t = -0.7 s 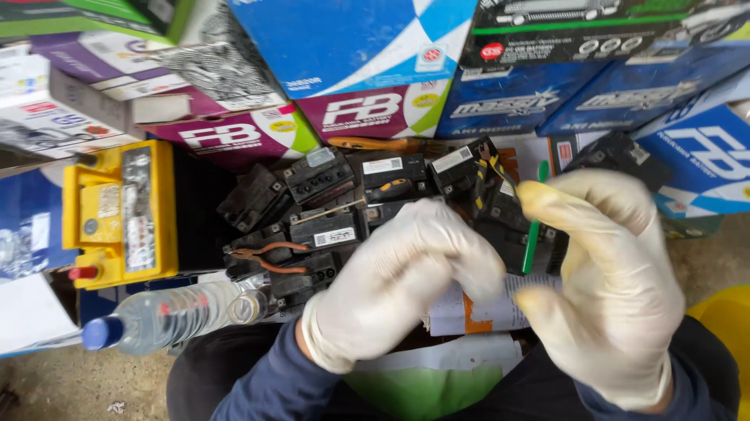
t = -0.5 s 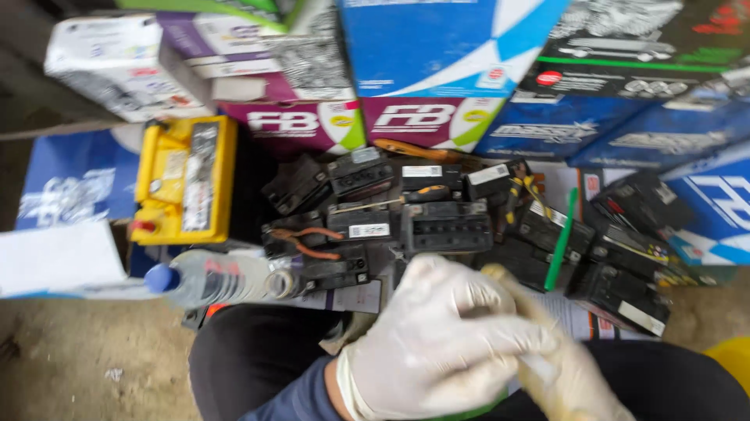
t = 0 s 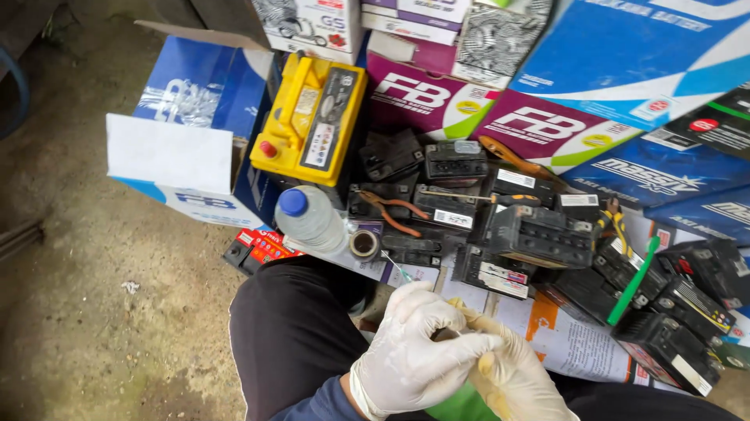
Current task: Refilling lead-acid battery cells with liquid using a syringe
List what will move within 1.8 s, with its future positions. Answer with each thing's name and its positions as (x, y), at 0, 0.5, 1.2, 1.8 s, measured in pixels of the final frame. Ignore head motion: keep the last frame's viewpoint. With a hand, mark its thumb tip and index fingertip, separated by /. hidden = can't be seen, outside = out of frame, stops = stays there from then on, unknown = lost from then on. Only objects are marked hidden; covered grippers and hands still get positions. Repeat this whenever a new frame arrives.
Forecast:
clear plastic syringe: (405, 276) (413, 300) (409, 292) (399, 284)
left hand: (471, 346)/(495, 338) (375, 283)/(407, 274) (388, 278)/(410, 270) (381, 272)/(404, 265)
right hand: (467, 336)/(448, 305) (439, 326)/(425, 298) (438, 318)/(419, 283) (426, 305)/(413, 287)

